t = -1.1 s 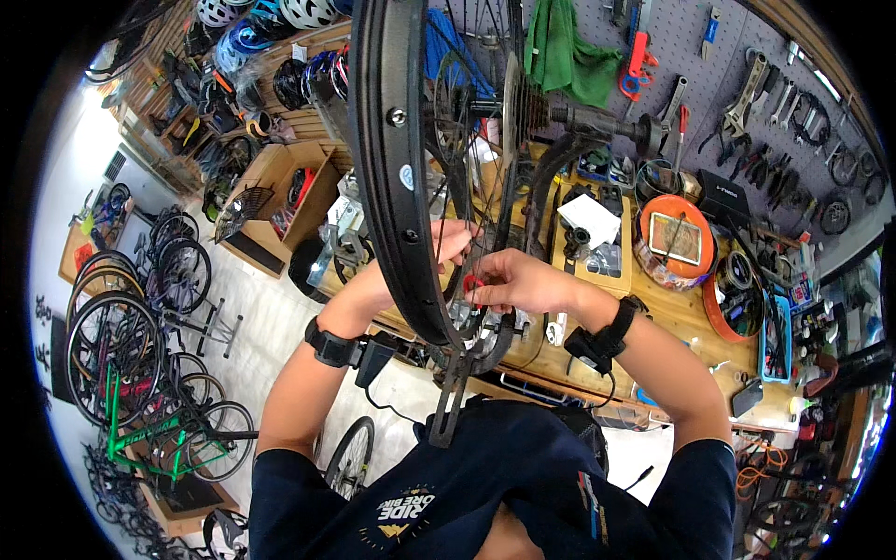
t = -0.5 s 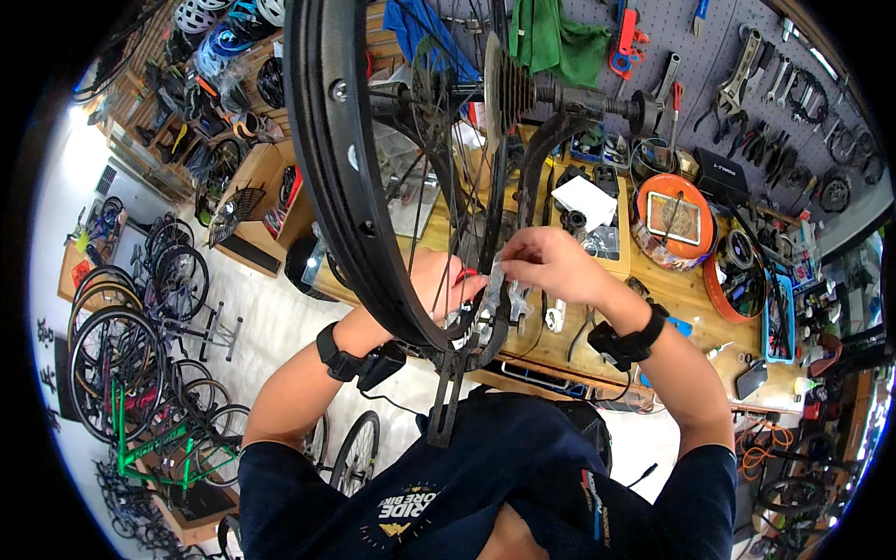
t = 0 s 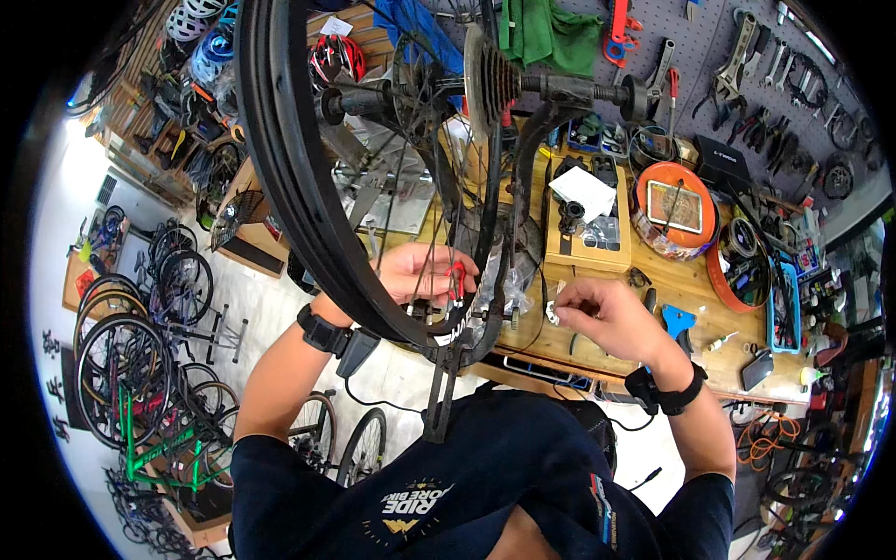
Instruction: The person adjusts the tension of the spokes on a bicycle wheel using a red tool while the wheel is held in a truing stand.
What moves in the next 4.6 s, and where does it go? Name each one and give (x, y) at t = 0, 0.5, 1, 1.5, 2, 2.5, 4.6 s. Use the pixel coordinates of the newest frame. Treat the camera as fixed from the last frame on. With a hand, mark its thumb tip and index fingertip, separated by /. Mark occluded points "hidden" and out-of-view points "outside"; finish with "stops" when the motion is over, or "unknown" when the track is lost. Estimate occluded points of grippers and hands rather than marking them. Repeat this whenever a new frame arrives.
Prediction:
red spoke wrench: (458, 279) (459, 270) (457, 281) (451, 274) (462, 266) (468, 265) (531, 246)
black bicycle wheel: (378, 140) (386, 145) (379, 148) (383, 152) (391, 149) (444, 93) (437, 102)
left hand: (459, 284)/(474, 275) (480, 277)/(436, 285) (454, 288)/(484, 277) (474, 290)/(453, 285) (481, 276)/(456, 273) (483, 277)/(479, 270) (96, 227)/(239, 9)
right hand: (563, 314)/(562, 307) (562, 326)/(562, 319) (572, 333)/(571, 326) (572, 332)/(571, 324) (574, 337)/(573, 329) (570, 340)/(570, 330) (528, 243)/(520, 228)

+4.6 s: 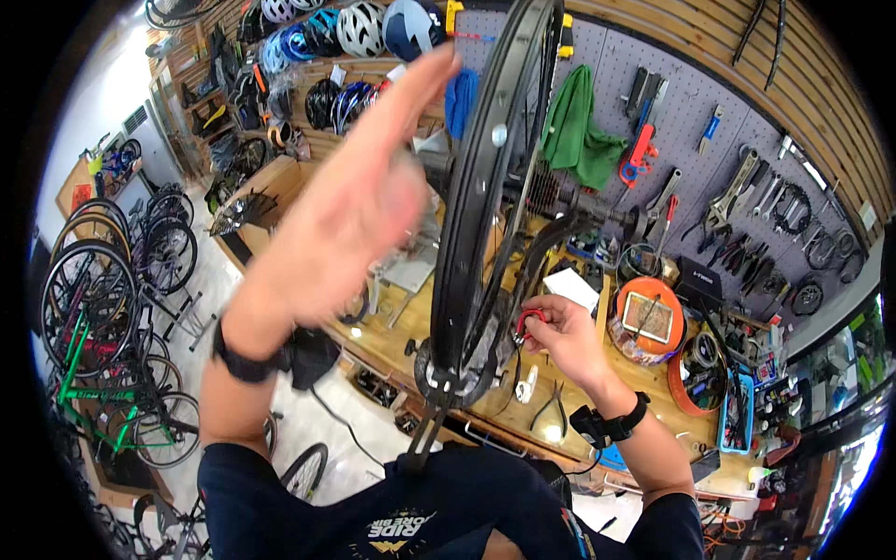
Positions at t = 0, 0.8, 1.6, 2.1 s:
red spoke wrench: (529, 322) (582, 405) (528, 500) (499, 499)
black bicycle wheel: (490, 189) (459, 218) (518, 224) (518, 224)
left hand: (405, 181)/(436, 71) (328, 376)/(342, 379) (427, 442)/(427, 432) (426, 443)/(430, 434)
right hand: (528, 319)/(523, 306) (584, 402)/(579, 393) (536, 493)/(536, 488) (502, 496)/(504, 489)

